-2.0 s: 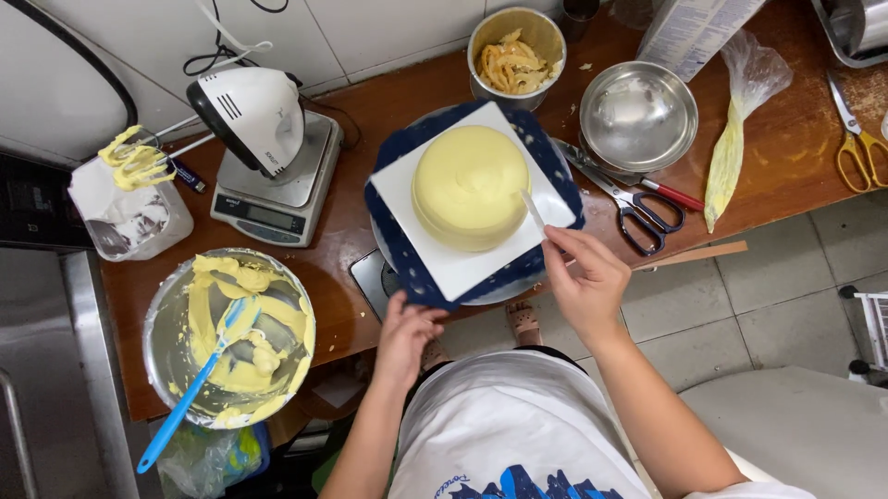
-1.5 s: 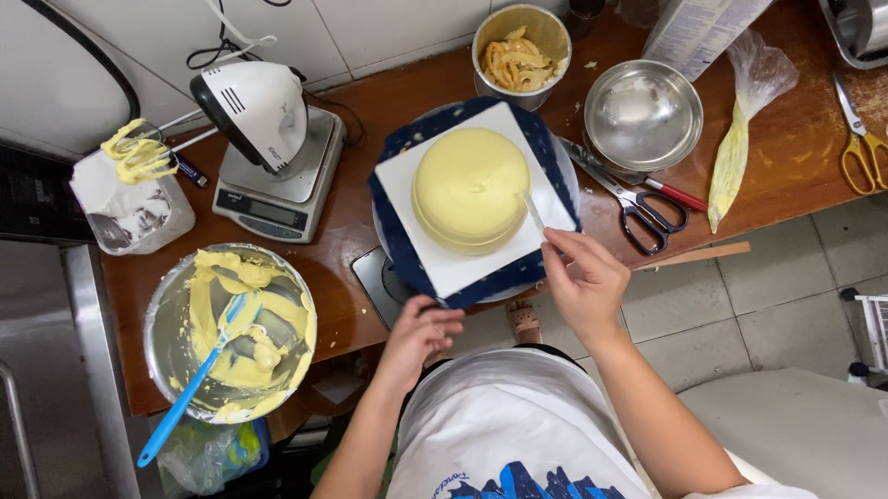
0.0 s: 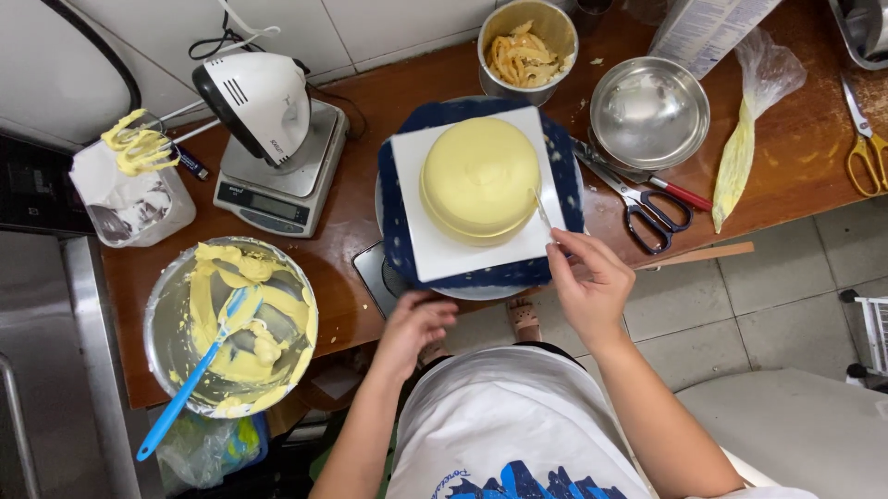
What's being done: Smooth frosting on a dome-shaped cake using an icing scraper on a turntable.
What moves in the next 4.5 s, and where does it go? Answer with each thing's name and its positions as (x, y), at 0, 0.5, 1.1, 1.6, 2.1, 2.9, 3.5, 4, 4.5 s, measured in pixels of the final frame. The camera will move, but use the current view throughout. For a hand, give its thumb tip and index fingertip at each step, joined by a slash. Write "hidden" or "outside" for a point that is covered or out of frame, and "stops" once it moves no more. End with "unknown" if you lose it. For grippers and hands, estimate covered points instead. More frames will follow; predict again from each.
left hand: (435, 317)/(429, 291) (418, 310)/(398, 281) (446, 333)/(453, 305) (434, 323)/(438, 298) (424, 315)/(412, 280) (436, 327)/(438, 296) (430, 317)/(417, 279) (444, 330)/(453, 299) (450, 340)/(459, 311)

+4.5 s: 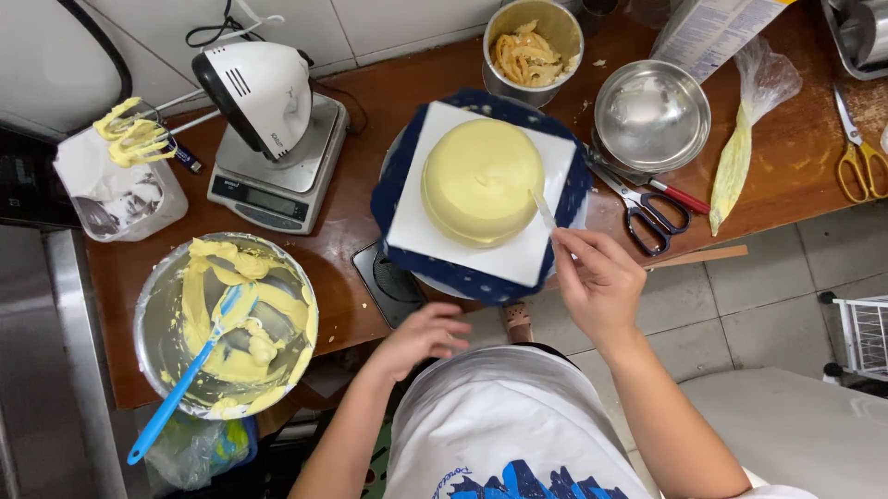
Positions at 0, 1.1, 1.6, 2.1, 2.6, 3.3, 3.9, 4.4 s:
small clear plastic icing scraper: (544, 211) (550, 215) (547, 217) (545, 220) (550, 225) (543, 243) (400, 300) (292, 291)
left hand: (446, 338)/(455, 310) (446, 330)/(455, 303) (449, 344)/(463, 322) (424, 316)/(416, 290) (423, 314)/(419, 283) (426, 316)/(419, 279) (399, 321)/(385, 281) (362, 347)/(340, 306)
right hand: (559, 242)/(553, 233) (565, 247)/(560, 236) (563, 248)/(556, 239) (562, 251)/(554, 240) (564, 255)/(558, 244) (562, 264)/(560, 252) (419, 310)/(425, 310) (312, 305)/(328, 299)

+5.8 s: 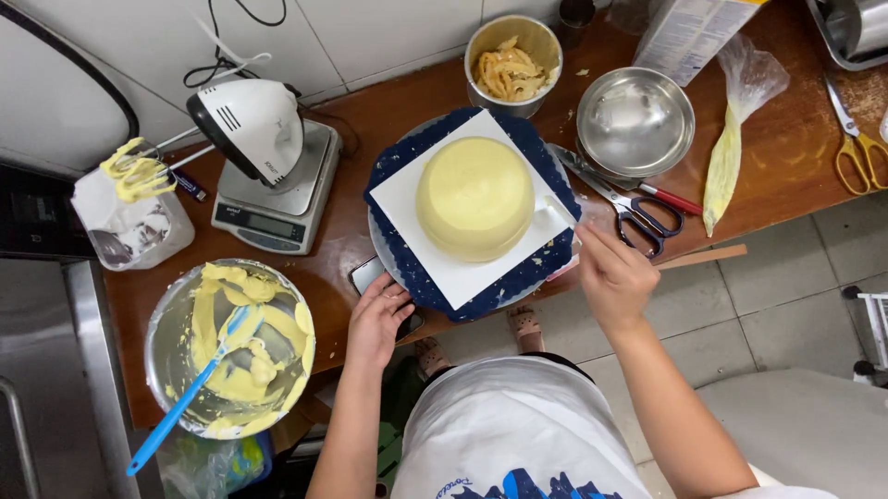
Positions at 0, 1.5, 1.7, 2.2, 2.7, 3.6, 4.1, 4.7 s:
small clear plastic icing scraper: (558, 212) (544, 217) (543, 219) (543, 221) (546, 225) (541, 230) stops
left hand: (395, 298)/(392, 273) (427, 327)/(421, 293) (434, 331)/(427, 295) (430, 327)/(423, 296) (435, 334)/(437, 298) (445, 336)/(447, 307) (447, 339)/(459, 315) (422, 319)/(416, 292)
right hand: (591, 236)/(576, 231) (568, 244)/(554, 235) (567, 246)/(553, 238) (565, 249)/(553, 240) (566, 254)/(555, 244) (557, 258)/(547, 248) (555, 262)/(545, 253) (556, 265)/(550, 256)

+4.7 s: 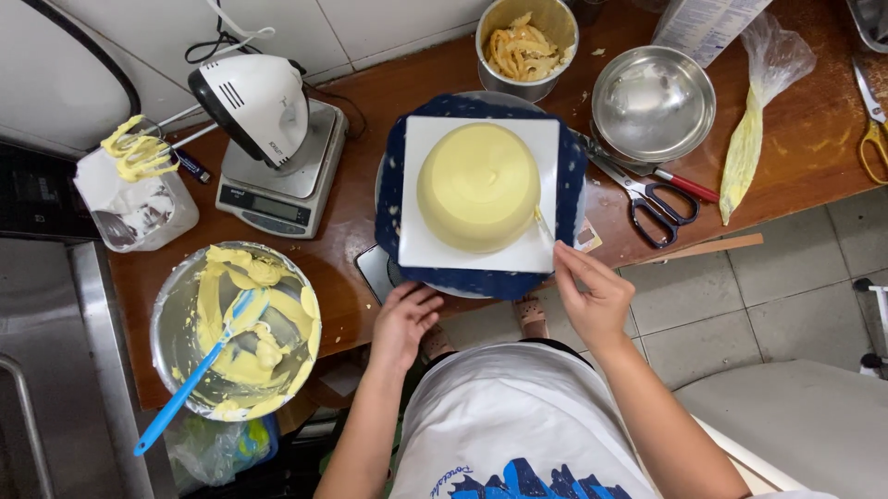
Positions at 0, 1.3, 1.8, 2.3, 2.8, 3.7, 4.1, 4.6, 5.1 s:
turntable with yellow frosted cake: (480, 195) (483, 195) (485, 192) (494, 170) (494, 170) (494, 170) (494, 170) (495, 178) (489, 179)
small clear plastic icing scraper: (545, 229) (529, 246) (497, 307) (341, 289) (286, 301) (334, 288) (486, 297) (524, 289) (572, 284)
steel bowl of yellow frosting with blue spatula: (236, 330) (236, 330) (236, 330) (236, 330) (214, 337) (232, 331) stops
left hand: (421, 310)/(416, 283) (428, 315)/(421, 277) (450, 321)/(450, 284) (372, 326)/(343, 294) (349, 358)/(333, 327) (387, 341)/(388, 309) (462, 320)/(468, 289) (496, 289)/(498, 293) (504, 278)/(524, 284)
right hand: (558, 259)/(552, 249) (536, 279)/(537, 269) (521, 324)/(529, 312) (367, 295)/(368, 296) (306, 303)/(283, 304) (338, 281)/(352, 284) (506, 303)/(504, 292) (543, 292)/(544, 291) (584, 297)/(591, 290)

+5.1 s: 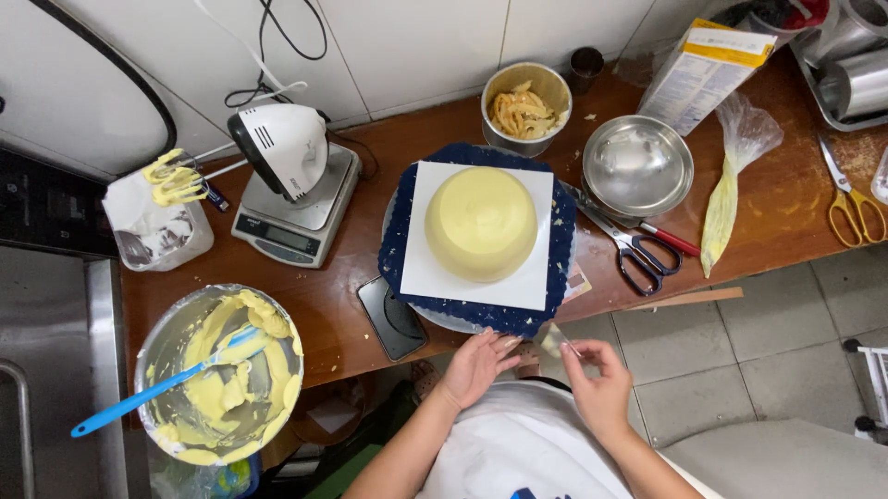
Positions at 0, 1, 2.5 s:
small clear plastic icing scraper: (554, 340) (599, 247) (546, 225)
left hand: (489, 331)/(507, 338) (425, 330)/(415, 308) (439, 353)/(441, 316)
right hand: (565, 353)/(572, 347) (606, 273)/(624, 252) (559, 255)/(567, 241)

